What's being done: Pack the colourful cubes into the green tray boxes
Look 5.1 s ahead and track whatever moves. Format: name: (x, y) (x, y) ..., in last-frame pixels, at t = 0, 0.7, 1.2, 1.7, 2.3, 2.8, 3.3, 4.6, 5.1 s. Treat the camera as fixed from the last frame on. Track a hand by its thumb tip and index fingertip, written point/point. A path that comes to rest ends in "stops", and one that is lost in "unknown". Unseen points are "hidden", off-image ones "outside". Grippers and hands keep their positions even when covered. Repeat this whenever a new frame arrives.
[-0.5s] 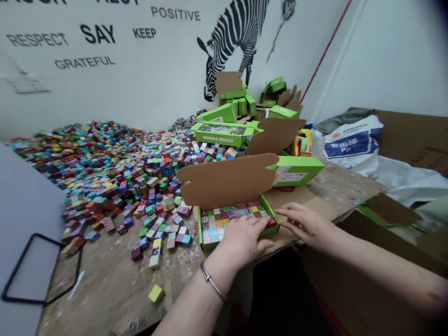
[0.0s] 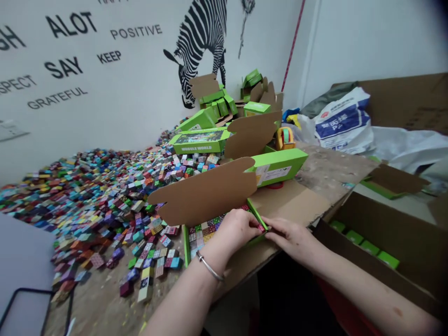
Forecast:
small bunch of green, white and maroon cubes: hidden hidden hidden hidden (39, 334) (39, 334) (39, 334) (103, 299) (90, 305)
yellow cube: (143, 329) (143, 329) (143, 329) (141, 324) (139, 319) outside stops
left hand: (262, 231)/(262, 230) (262, 233)/(258, 227) (180, 290)/(170, 273) (158, 298)/(132, 280) (158, 309)/(116, 302) (154, 321)/(111, 309) (135, 317)/(105, 313) (130, 293)/(125, 281) (131, 286)/(126, 271)

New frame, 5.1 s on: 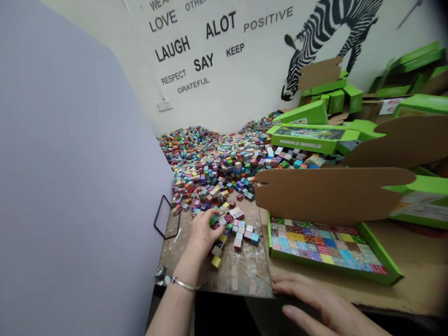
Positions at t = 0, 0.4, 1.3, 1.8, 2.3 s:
small bunch of green, white and maroon cubes: (222, 220) (294, 229) (287, 222) stops
left hand: (222, 225)/(221, 214) (289, 237)/(292, 221) (279, 233)/(278, 220) (281, 235)/(283, 222) (279, 235)/(283, 225)
right hand: (288, 312)/(271, 284) (317, 245)/(304, 236) (293, 232)/(284, 215) (289, 234)/(283, 223) (287, 231)/(279, 218)

